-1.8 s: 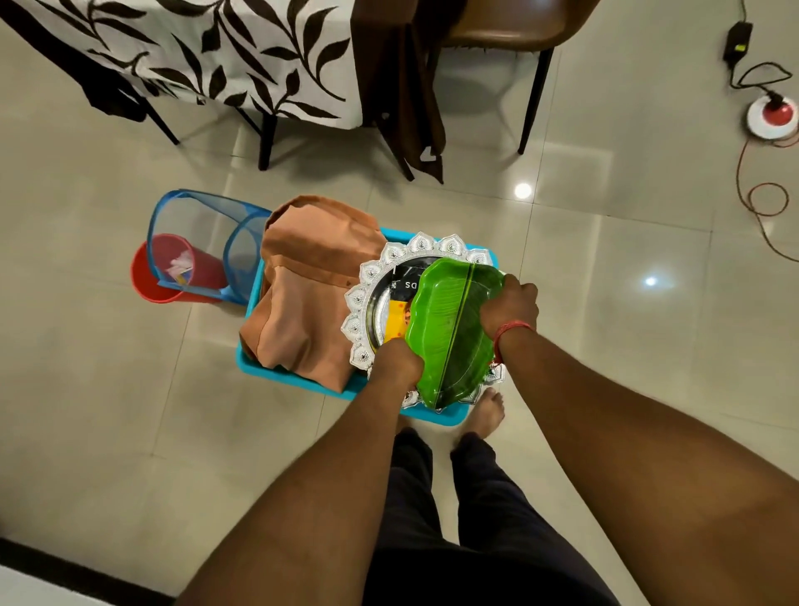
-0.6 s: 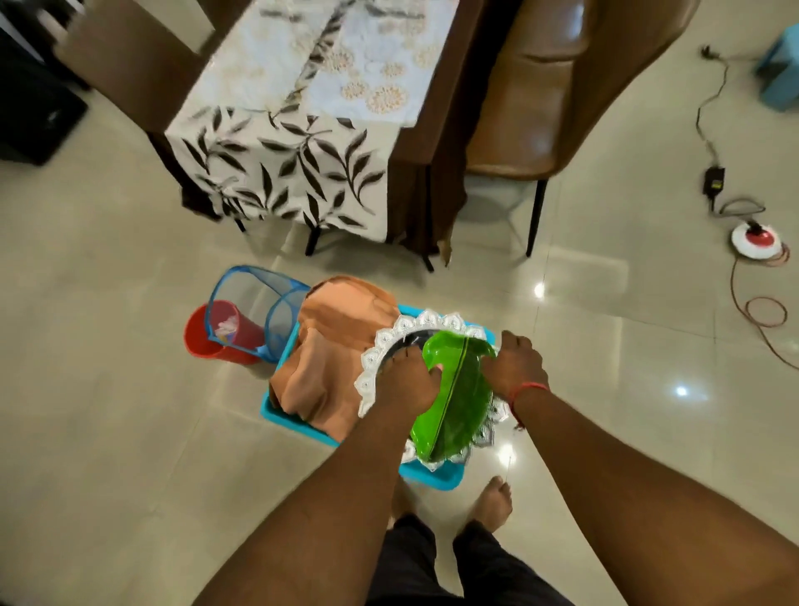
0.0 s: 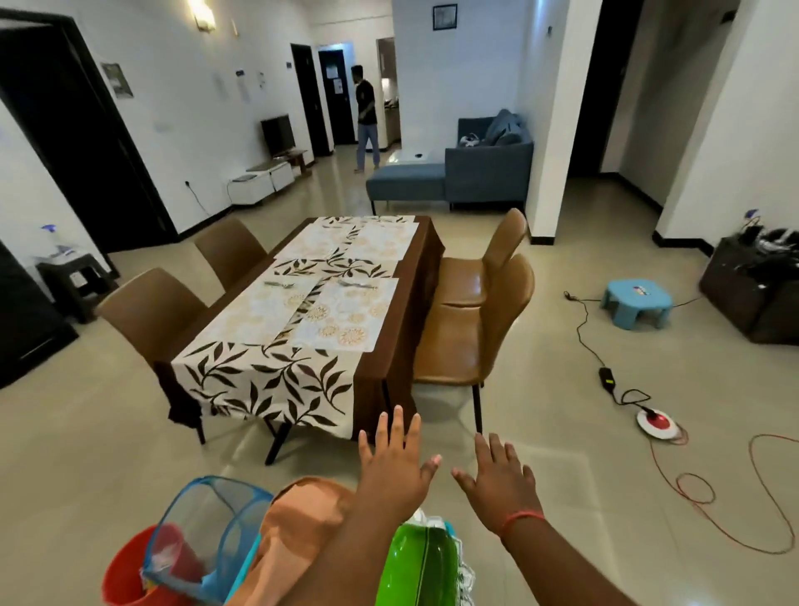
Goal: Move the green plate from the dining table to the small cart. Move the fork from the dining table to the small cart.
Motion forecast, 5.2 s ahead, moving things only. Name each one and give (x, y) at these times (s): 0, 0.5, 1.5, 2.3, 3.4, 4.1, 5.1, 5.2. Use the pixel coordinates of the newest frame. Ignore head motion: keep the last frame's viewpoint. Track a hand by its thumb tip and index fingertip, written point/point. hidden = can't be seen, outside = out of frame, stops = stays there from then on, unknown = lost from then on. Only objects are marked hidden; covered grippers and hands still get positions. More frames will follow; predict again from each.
silver fork: (358, 285) (358, 285) (358, 285) (358, 285) (350, 284) (351, 289) (399, 248) (414, 243)
left hand: (436, 452)/(414, 411) (524, 399)/(495, 367) (503, 285)/(482, 276) (381, 280)/(358, 278) (335, 297)/(317, 298) (344, 287)/(327, 287) (402, 240)/(404, 239) (419, 234)/(420, 237)
right hand: (456, 464)/(479, 431) (544, 396)/(556, 371) (513, 277)/(515, 266) (393, 272)/(386, 264) (354, 283)/(355, 278) (361, 279)/(360, 281) (410, 242)/(407, 241) (427, 238)/(423, 238)

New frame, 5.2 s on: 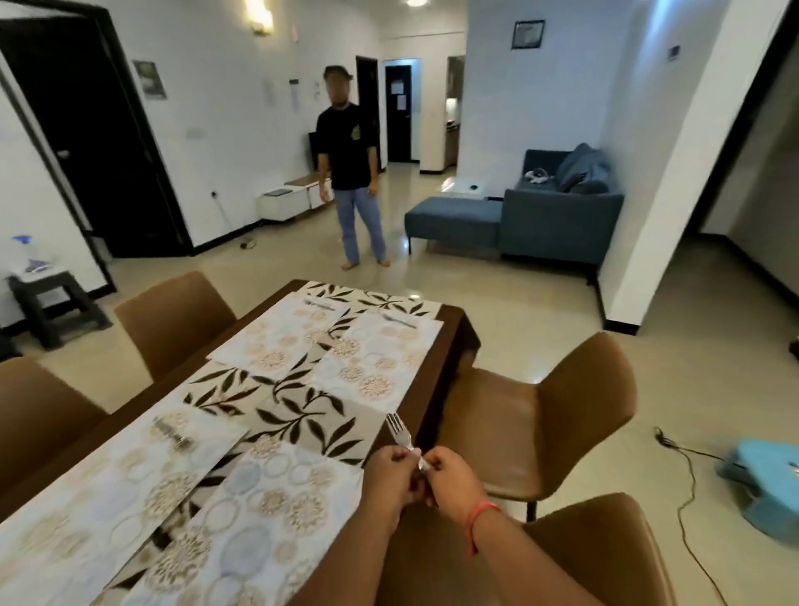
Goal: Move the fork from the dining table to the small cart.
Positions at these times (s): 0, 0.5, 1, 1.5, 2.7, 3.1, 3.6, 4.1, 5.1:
silver fork: (411, 445) (675, 430) (727, 386) (668, 301) (469, 258) (437, 263) (404, 305) (395, 316) (386, 311)
left hand: (417, 456)/(419, 460) (687, 442)/(693, 444) (730, 376)/(732, 378) (670, 294)/(670, 295) (470, 255)/(469, 254) (437, 262)/(437, 262) (412, 307)/(410, 310) (406, 318)/(404, 321) (395, 312)/(395, 316)
right hand: (432, 474)/(420, 479) (711, 448)/(703, 455) (743, 391)/(735, 391) (675, 297)/(673, 302) (472, 257)/(473, 259) (439, 264)/(443, 264) (406, 299)/(406, 302) (390, 307)/(382, 313) (380, 305)/(380, 309)

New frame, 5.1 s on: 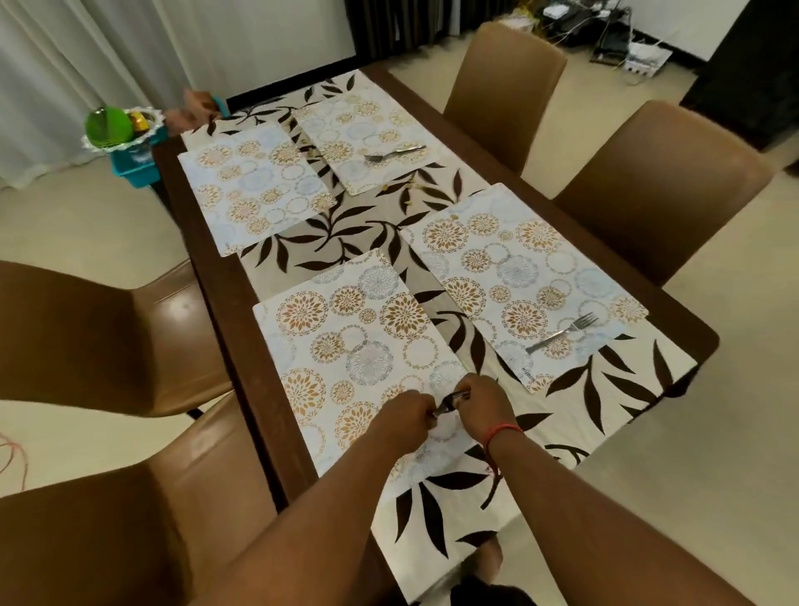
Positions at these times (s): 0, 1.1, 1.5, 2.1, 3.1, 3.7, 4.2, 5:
silver fork: (447, 404) (619, 322) (588, 323) (579, 322) outside outside outside (680, 6)
silver fork: (447, 404) (613, 323) (583, 325) (574, 325) outside outside outside (676, 12)
silver fork: (562, 332) (562, 332) (569, 336) (559, 335) (781, 272) outside outside (656, 33)
left hand: (429, 414)/(429, 416) (612, 325)/(588, 339) (576, 325)/(555, 326) (571, 328)/(562, 326) outside outside outside (684, 7)/(666, 19)
right hand: (465, 397)/(458, 394) (648, 322)/(641, 315) (612, 313)/(604, 309) (589, 313)/(585, 313) outside outside outside outside

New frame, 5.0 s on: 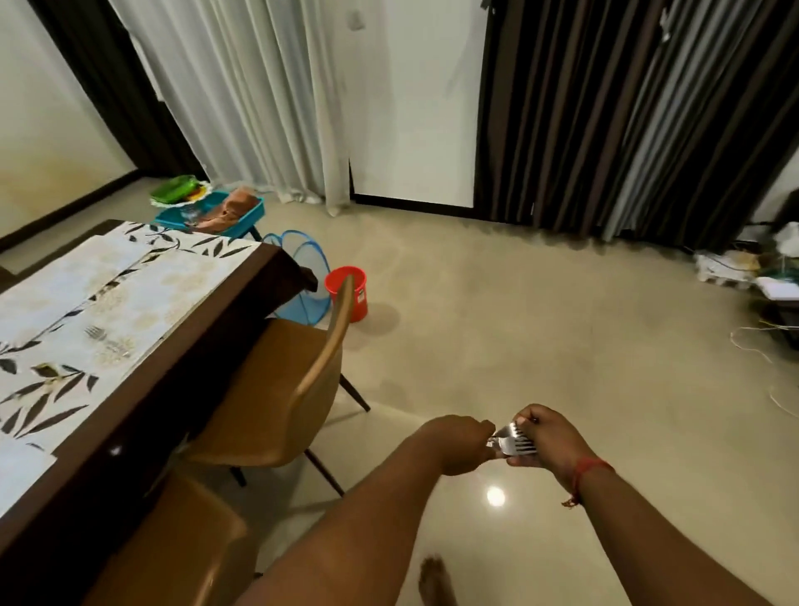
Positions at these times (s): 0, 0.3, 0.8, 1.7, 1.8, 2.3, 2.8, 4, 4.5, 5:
silver fork: (507, 441) (491, 322) (435, 236) (275, 218) (258, 222) (189, 255) (129, 299) (126, 320) (152, 264) (203, 183)
silver fork: (507, 441) (491, 322) (435, 236) (275, 218) (258, 222) (189, 255) (129, 299) (126, 320) (152, 264) (203, 183)
silver fork: (507, 441) (491, 321) (435, 235) (275, 217) (257, 221) (189, 254) (128, 298) (125, 319) (152, 263) (203, 183)
silver fork: (109, 341) (109, 341) (109, 341) (109, 341) (109, 341) (109, 341) (109, 341) (127, 324) (152, 265) (203, 183)
left hand: (497, 449)/(479, 439) (485, 324)/(470, 325) (439, 239)/(427, 250) (282, 215)/(284, 226) (265, 218)/(268, 230) (195, 251)/(205, 268) (139, 302)/(139, 314) (143, 329)/(136, 335) (168, 279)/(157, 281) (210, 198)/(201, 201)
right hand: (518, 424)/(515, 431) (499, 311)/(497, 312) (440, 226)/(439, 231) (280, 215)/(271, 214) (264, 221)/(253, 221) (186, 252)/(181, 250) (122, 291)/(116, 289) (106, 315)/(100, 321) (133, 253)/(140, 257) (197, 171)/(201, 170)

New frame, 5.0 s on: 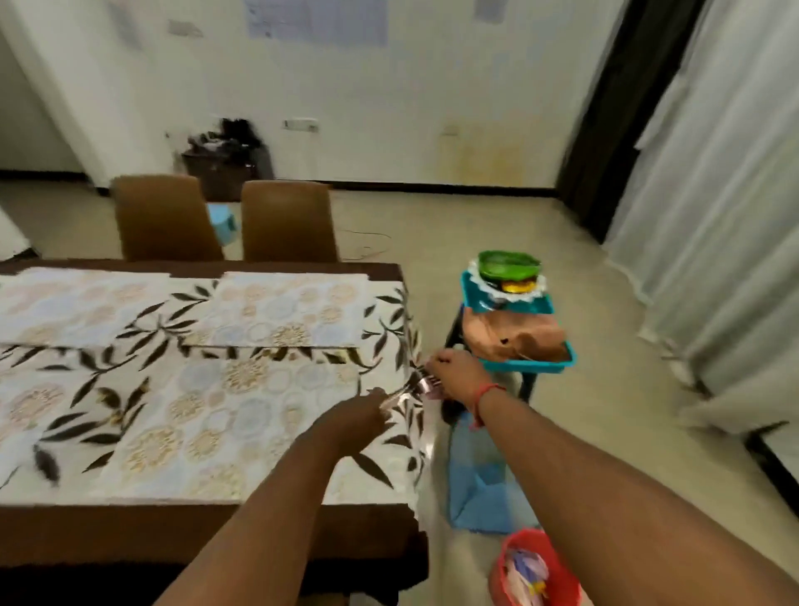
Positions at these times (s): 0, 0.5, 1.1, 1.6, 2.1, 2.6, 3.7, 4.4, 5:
silver fork: (411, 389) (779, 517) outside outside (769, 266) (624, 218) (541, 265) stops
silver fork: (411, 389) (779, 517) outside outside (769, 266) (624, 218) (541, 265) stops
silver fork: (411, 389) (779, 517) outside outside (769, 266) (624, 218) (541, 265) stops
silver fork: (411, 389) (769, 514) outside outside (762, 270) (617, 224) (538, 271) (532, 273) (537, 267)
left hand: (389, 418)/(384, 404) (727, 504)/(694, 501) outside outside (744, 280)/(731, 293) (607, 238)/(602, 250) (544, 289)/(545, 291) (545, 287)/(541, 293) (544, 287)/(538, 292)
right hand: (427, 367)/(425, 375) outside/(798, 509) outside outside (759, 272)/(755, 279) (607, 225)/(605, 229) (544, 280)/(529, 285) (538, 286)/(526, 295) (539, 284)/(538, 291)

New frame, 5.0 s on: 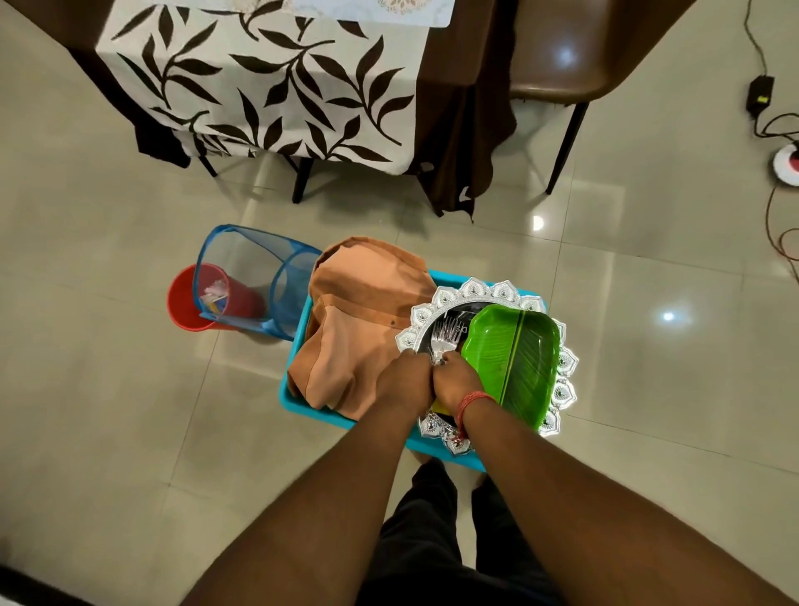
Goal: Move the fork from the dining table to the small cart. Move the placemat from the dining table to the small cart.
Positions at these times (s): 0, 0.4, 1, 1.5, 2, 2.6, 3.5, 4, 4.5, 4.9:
silver fork: (442, 347) (475, 354) (543, 369) hidden hidden hidden hidden hidden hidden hidden
silver fork: (442, 347) (475, 354) (543, 369) hidden hidden hidden hidden hidden hidden hidden
silver fork: (442, 347) (475, 354) (543, 369) hidden hidden hidden hidden hidden hidden hidden
silver fork: (442, 347) (475, 354) (543, 369) hidden hidden hidden hidden hidden hidden hidden
white placemat with gold circles: (378, 11) (378, 11) (378, 11) (378, 11) (378, 11) (378, 11) (378, 11) outside outside outside
left hand: (424, 373)/(427, 367) (460, 333)/(461, 328) outside/(762, 167) outside outside outside outside/(312, 24) unknown
right hand: (439, 371)/(433, 370) (480, 335)/(477, 336) outside outside outside outside outside outside outside outside

